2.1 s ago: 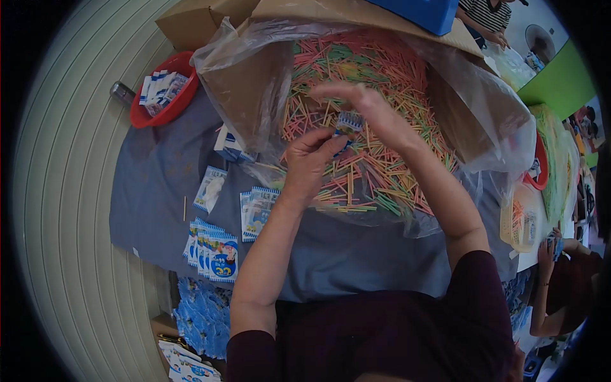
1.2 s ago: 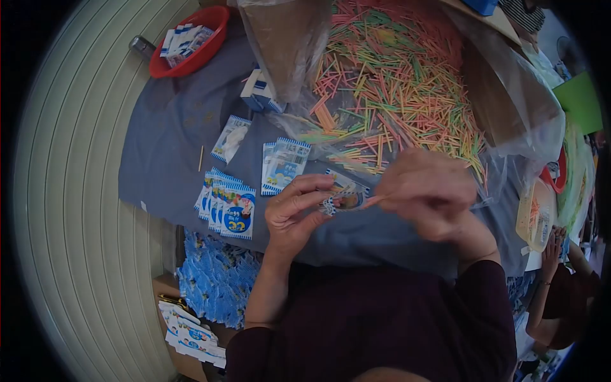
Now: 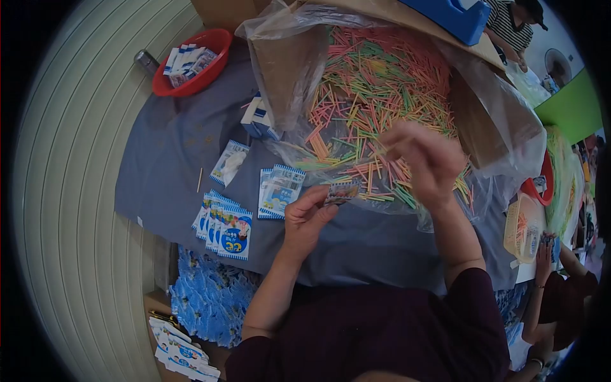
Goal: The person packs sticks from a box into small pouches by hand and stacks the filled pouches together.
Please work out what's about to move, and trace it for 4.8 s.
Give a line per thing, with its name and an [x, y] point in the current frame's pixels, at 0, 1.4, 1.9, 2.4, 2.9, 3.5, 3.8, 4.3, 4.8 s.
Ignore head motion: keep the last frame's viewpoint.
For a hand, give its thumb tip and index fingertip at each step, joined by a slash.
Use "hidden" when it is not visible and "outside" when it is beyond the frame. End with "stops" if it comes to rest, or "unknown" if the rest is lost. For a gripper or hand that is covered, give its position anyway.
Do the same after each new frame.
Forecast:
blue and white pouch: [340, 194] [240, 220] [238, 233] stops
blue and white pouch: [283, 190] [283, 190] [282, 184] [288, 188] [285, 187] [346, 175] [355, 164] [360, 167] [362, 164]
bunch of colored sticks: hidden hidden [412, 79] [426, 70] [426, 86] [400, 126] [383, 141] [388, 147] [377, 146]
left hand: [334, 210]/[334, 188] [242, 212]/[231, 193] [293, 201]/[291, 195] [285, 197]/[284, 194] [285, 205]/[287, 202] [339, 189]/[337, 177] [347, 181]/[344, 169] [351, 183]/[348, 168] [352, 177]/[350, 167]
right hand: [392, 148]/[389, 122] [408, 99]/[390, 87] [417, 90]/[408, 72] [414, 73]/[417, 77] [417, 76]/[409, 83] [389, 121]/[373, 138] [369, 134]/[354, 145] [387, 139]/[353, 138] [378, 129]/[353, 145]

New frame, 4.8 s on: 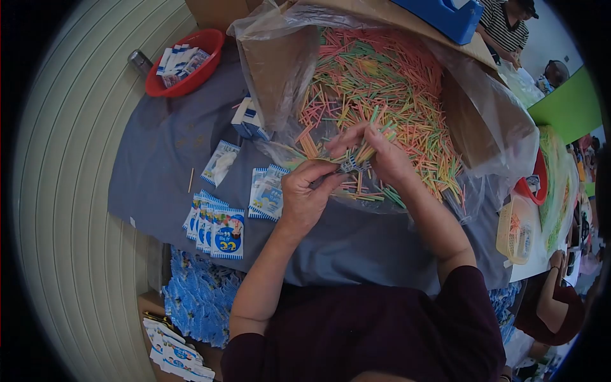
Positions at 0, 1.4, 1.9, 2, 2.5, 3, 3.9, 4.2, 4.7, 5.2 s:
blue and white pouch: [350, 164] [339, 166] [320, 210] [314, 222] [228, 234] stops
blue and white pouch: [271, 191] [271, 191] [271, 191] [271, 191] [271, 191] [271, 191] [280, 186] [281, 190] [289, 193] [329, 184]
bunch of colored sticks: hidden hidden hidden hidden hidden [398, 79] [404, 69] [408, 100] [405, 126] [369, 158]
left hand: [341, 176]/[338, 167] [330, 161]/[338, 151] [315, 223]/[312, 209] [308, 231]/[306, 219] [229, 234]/[224, 231] [258, 208]/[248, 196] [283, 200]/[283, 199] [277, 205]/[276, 199] [285, 202]/[279, 200] [322, 196]/[317, 189]
right hand: [366, 129]/[341, 145] [343, 167]/[323, 147] [328, 232]/[317, 215] [319, 224]/[314, 210] [301, 252]/[291, 243] [390, 98]/[385, 81] [386, 66]/[382, 72] [394, 86]/[382, 97] [385, 108]/[373, 114] [364, 137]/[340, 149]

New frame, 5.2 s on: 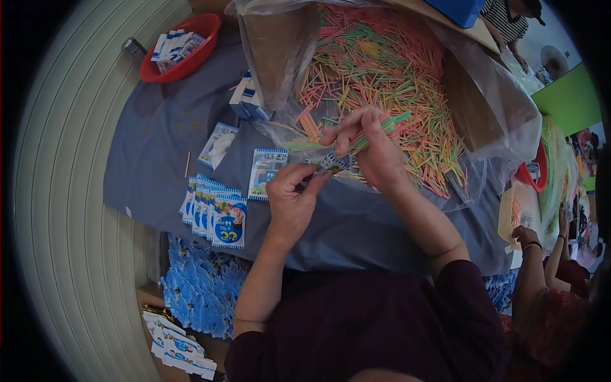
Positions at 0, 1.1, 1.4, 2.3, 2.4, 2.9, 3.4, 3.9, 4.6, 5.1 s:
blue and white pouch: [332, 162] [371, 114] [368, 122] [355, 135] [357, 136] [336, 144] [250, 221] [232, 220] [230, 227] [230, 227]
bunch of colored sticks: [376, 133] [373, 91] hidden hidden hidden hidden hidden hidden hidden hidden
bunch of colored sticks: hidden hidden hidden hidden hidden hidden hidden hidden [395, 53] [422, 74]
left hand: [325, 175]/[320, 167] [368, 111]/[369, 103] [364, 120]/[366, 112] [347, 138]/[349, 128] [352, 138]/[352, 127] [324, 134]/[328, 126] [256, 229]/[244, 203] [239, 217]/[236, 196] [277, 178]/[275, 179] [276, 185]/[276, 184]
right hand: [371, 111]/[345, 123] [395, 74]/[368, 55] [384, 85]/[367, 69] [384, 111]/[373, 103] [391, 104]/[378, 95] [354, 142]/[351, 135] [330, 208]/[321, 200] [410, 82]/[406, 71] [398, 62]/[397, 52] [406, 65]/[404, 74]

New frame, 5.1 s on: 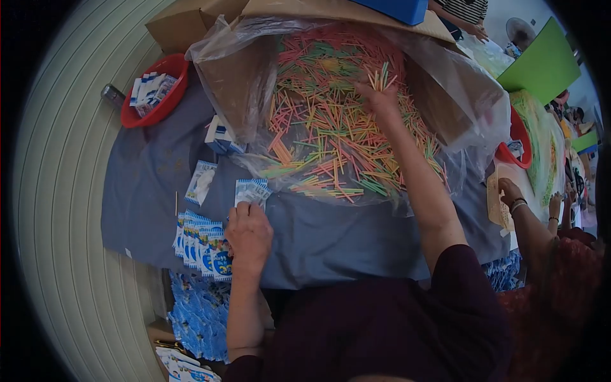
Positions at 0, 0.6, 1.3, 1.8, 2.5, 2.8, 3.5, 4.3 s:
bunch of pink and yellow sticks: hidden hidden hidden hidden [383, 94] [370, 114] [361, 128] [366, 134]
left hand: [257, 213]/[258, 212] [254, 218]/[251, 210] [256, 219]/[255, 210] [254, 223]/[253, 216] [255, 224]/[249, 219] [256, 226]/[251, 216] stops
right hand: [362, 75]/[362, 85] [369, 83]/[359, 88] [362, 141]/[353, 123] [360, 121]/[356, 106] [377, 104]/[374, 103] [364, 120]/[367, 124] [354, 137]/[363, 132] [360, 144]/[367, 136]

